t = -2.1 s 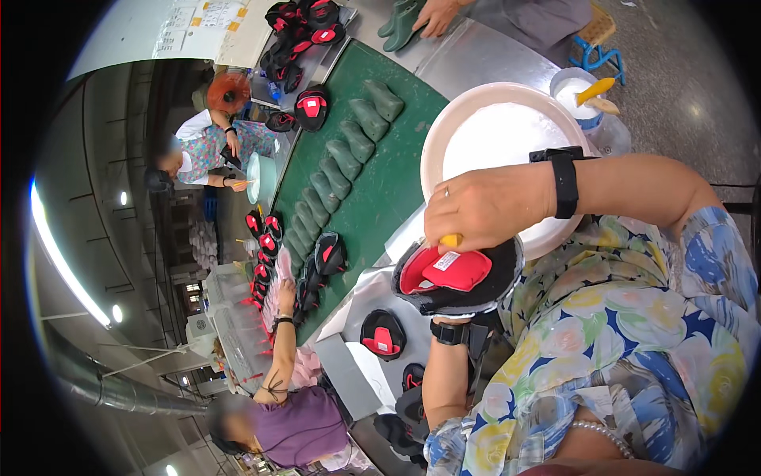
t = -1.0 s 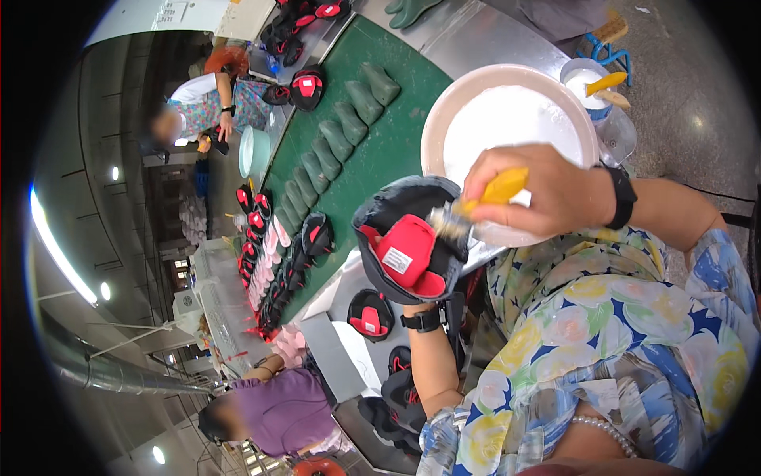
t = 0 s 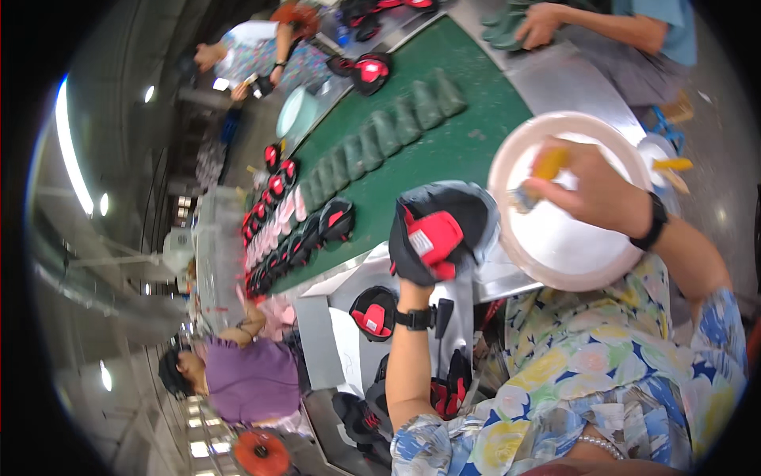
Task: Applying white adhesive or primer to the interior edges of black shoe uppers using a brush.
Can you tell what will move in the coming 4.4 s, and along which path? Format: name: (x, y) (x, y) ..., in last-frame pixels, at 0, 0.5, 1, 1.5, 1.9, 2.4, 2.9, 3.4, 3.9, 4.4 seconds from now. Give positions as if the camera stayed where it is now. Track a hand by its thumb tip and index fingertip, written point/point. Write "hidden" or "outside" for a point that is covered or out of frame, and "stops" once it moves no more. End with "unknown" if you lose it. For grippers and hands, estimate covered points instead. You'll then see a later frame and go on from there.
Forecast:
yellow-handled glue brush: (539, 177) (574, 205) (549, 209) (552, 226) (578, 201) (539, 169) (548, 192) (566, 200) (534, 202) (541, 220)
black shoe upper with red lining: (442, 232) (343, 223) stops
black shoe upper with red lining: (375, 313) (375, 313) (366, 319) (432, 289) (426, 285) (478, 257) (485, 213) (476, 263) (499, 277) (507, 280)
left hand: (414, 230)/(414, 208) (341, 245)/(323, 242) (368, 336)/(358, 338) (438, 322)/(436, 299) (412, 284)/(409, 269) (423, 249)/(413, 225) (461, 238)/(433, 211) (465, 256)/(454, 226) (488, 274)/(471, 238) (481, 284)/(452, 247)
right hand: (536, 188)/(545, 178) (579, 198)/(580, 191) (549, 217)/(554, 210) (545, 243)/(550, 231) (574, 216)/(576, 203) (538, 181)/(539, 165) (543, 185)/(551, 189) (563, 218)/(566, 200) (529, 223)/(533, 208) (539, 236)/(542, 221)

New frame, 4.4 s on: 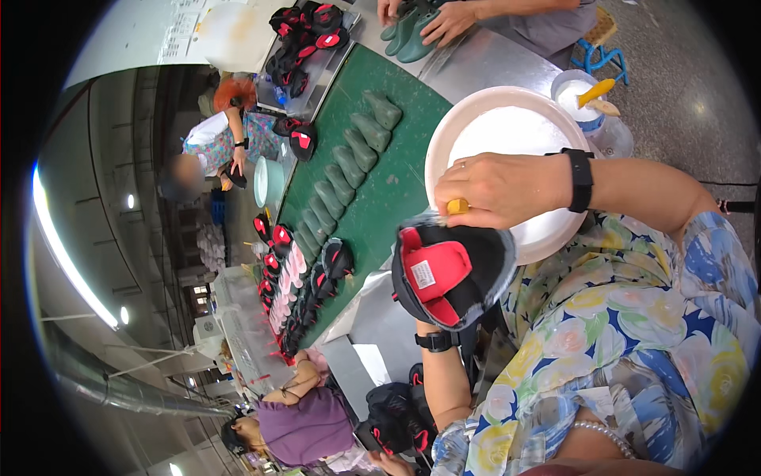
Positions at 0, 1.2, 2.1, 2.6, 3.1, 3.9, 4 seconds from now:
yellow-handled glue brush: (454, 208) (508, 176) (498, 219) (481, 216) (457, 160) (461, 184) (459, 181)
black shoe upper with red lining: (452, 271) (336, 254) stops
black shoe upper with red lining: hidden hidden (432, 317) (431, 297) (418, 276) (399, 246) (399, 246)
left hand: (449, 278)/(411, 255) (343, 288)/(332, 288) (415, 288)/(413, 282) (445, 312)/(433, 291) (385, 275)/(382, 252) (417, 243)/(410, 222) (417, 244)/(411, 222)
right hand: (457, 224)/(456, 209) (511, 169)/(505, 162) (501, 213)/(500, 204) (484, 228)/(485, 213) (460, 172)/(458, 157) (451, 193)/(465, 182) (451, 191)/(464, 180)

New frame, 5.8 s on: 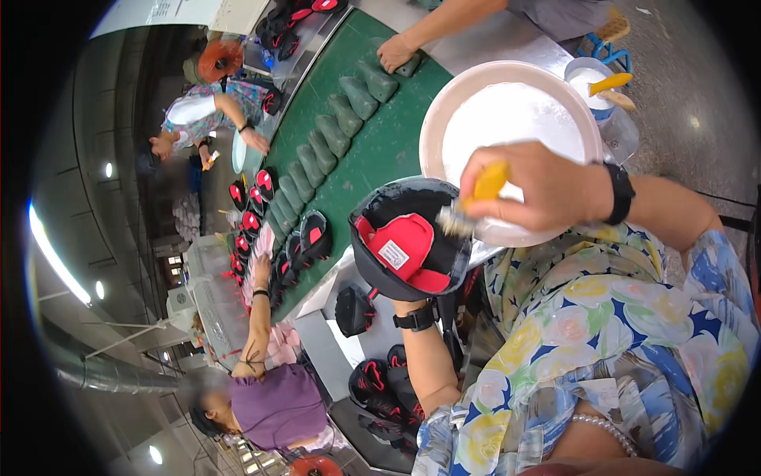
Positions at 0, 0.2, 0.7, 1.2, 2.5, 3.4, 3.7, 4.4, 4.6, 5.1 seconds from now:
yellow-handled glue brush: (474, 200) (479, 207) (551, 139) (516, 151) (429, 152) (463, 168) (461, 160) (470, 164) (465, 196) (463, 201)
black shoe upper with red lining: (410, 238) (381, 236) (314, 215) (318, 222) stops
black shoe upper with red lining: (354, 311) (354, 311) (354, 311) (358, 314) (416, 254) (404, 228) (401, 229) (417, 239) (450, 265) (450, 244)
left hand: (391, 236)/(381, 217) (381, 235)/(370, 217) (339, 223)/(334, 217) (385, 303)/(368, 304) (381, 256)/(382, 236) (410, 245)/(360, 241) (373, 265)/(350, 245) (397, 241)/(380, 215) (416, 233)/(411, 208) (469, 226)/(453, 201)
right hand: (476, 215)/(473, 191) (482, 220)/(478, 205) (550, 138)/(546, 128) (515, 143)/(514, 134) (426, 161)/(427, 142) (454, 178)/(468, 160) (450, 168)/(467, 151) (472, 176)/(471, 157) (467, 221)/(457, 204) (464, 209)/(455, 195)

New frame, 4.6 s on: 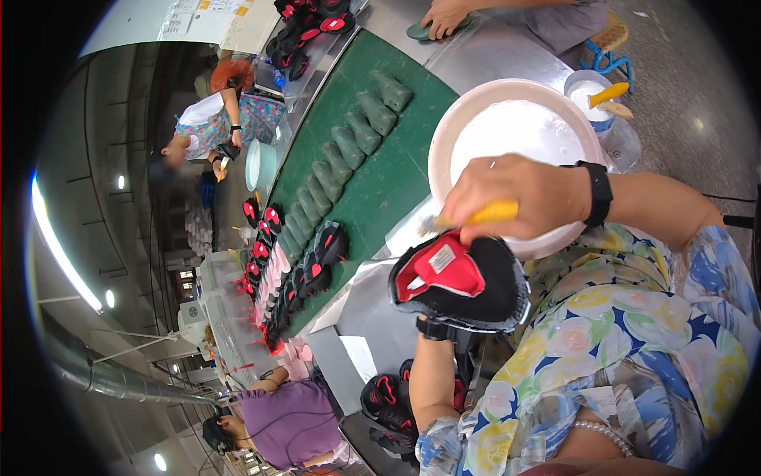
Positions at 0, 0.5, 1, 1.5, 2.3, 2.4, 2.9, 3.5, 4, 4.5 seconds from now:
yellow-handled glue brush: (470, 217) (469, 220) (467, 181) (471, 205) (536, 165) (542, 164) (524, 174) (529, 187) (512, 179) (480, 141)
black shoe upper with red lining: (459, 281) (461, 259) (474, 261) (456, 266) (321, 248) (324, 236) (324, 251) stops
black shoe upper with red lining: hidden hidden hidden hidden hidden hidden (418, 386) (414, 301) (403, 280) (413, 233)
left hand: (426, 251)/(421, 227) (478, 243)/(461, 220) (434, 245)/(431, 227) (426, 263)/(421, 245) (354, 248)/(347, 239) (354, 243)/(343, 235) (408, 374)/(394, 367) (403, 306)/(396, 299) (368, 290)/(373, 271) (387, 245)/(373, 219)
right hand: (472, 240)/(462, 225) (470, 228)/(461, 215) (475, 204)/(468, 187) (478, 226)/(472, 210) (540, 158)/(537, 147) (546, 159)/(542, 146) (527, 164)/(523, 154) (531, 184)/(529, 175) (513, 189)/(513, 176) (470, 157)/(481, 137)

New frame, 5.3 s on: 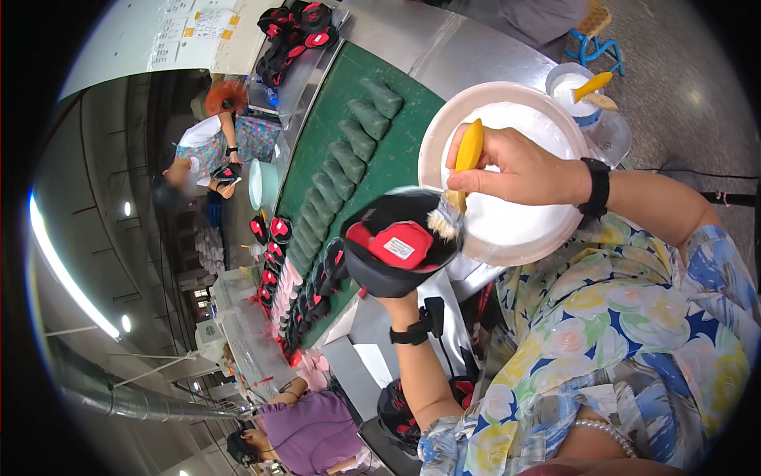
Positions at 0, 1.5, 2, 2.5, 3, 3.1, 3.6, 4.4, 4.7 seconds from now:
yellow-handled glue brush: (459, 178) (441, 232) (440, 202) (464, 217) (448, 277) (452, 268) (477, 159) (501, 142) (512, 150)
black shoe upper with red lining: (400, 244) (460, 273) (467, 270) (442, 274) (388, 275) (384, 278) (346, 256) (333, 257) (333, 257)
left hand: (383, 254)/(372, 239) (488, 257)/(457, 234) (430, 270)/(412, 238) (377, 270)/(379, 235) (373, 294)/(361, 265) (380, 290)/(356, 267) (359, 261)/(351, 258) (350, 327)/(335, 329) (430, 382)/(403, 381)
right hand: (454, 186)/(455, 171) (445, 243)/(434, 227) (447, 223)/(441, 204) (469, 231)/(462, 219) (455, 279)/(449, 258) (457, 275)/(451, 258) (484, 154)/(479, 142) (502, 135)/(498, 129) (517, 147)/(511, 139)

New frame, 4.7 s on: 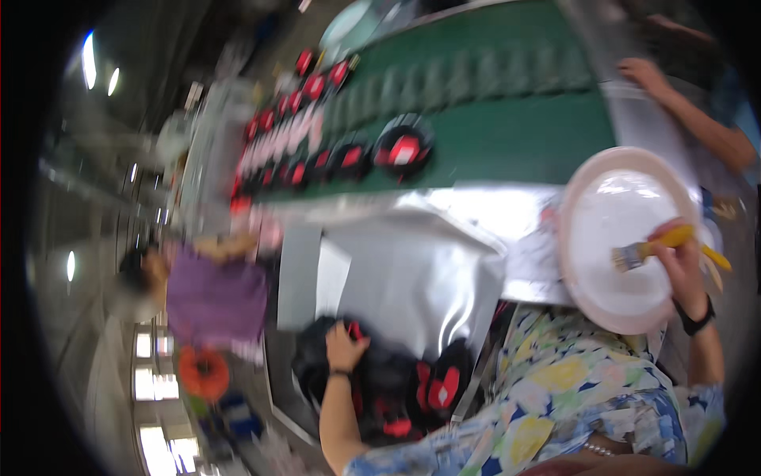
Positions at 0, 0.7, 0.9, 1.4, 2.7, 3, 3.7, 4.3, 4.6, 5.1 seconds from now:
yellow-handled glue brush: (652, 246) (596, 266) (596, 269) (645, 219) (627, 295) (605, 259) (615, 265) (633, 251) (630, 247) (639, 240)
black shoe upper with red lining: (351, 338) (421, 257) (420, 259) (450, 245) (538, 303) (540, 292) (519, 285) (456, 196) (414, 163) (391, 159)
left hand: (368, 340)/(341, 321) (433, 280)/(443, 254) (414, 275)/(424, 252) (406, 234)/(403, 214) (527, 274)/(539, 262) (526, 283)/(544, 265) (480, 260)/(492, 243) (428, 203)/(425, 189) (402, 171)/(397, 160) (368, 195)/(358, 179)
right hand: (657, 248)/(658, 239) (591, 280)/(597, 265) (590, 290)/(594, 275) (640, 229)/(647, 218) (614, 316)/(626, 300) (597, 273)/(603, 260) (605, 282)/(612, 268) (627, 255)/(632, 247) (633, 247)/(637, 239) (641, 234)/(644, 226)

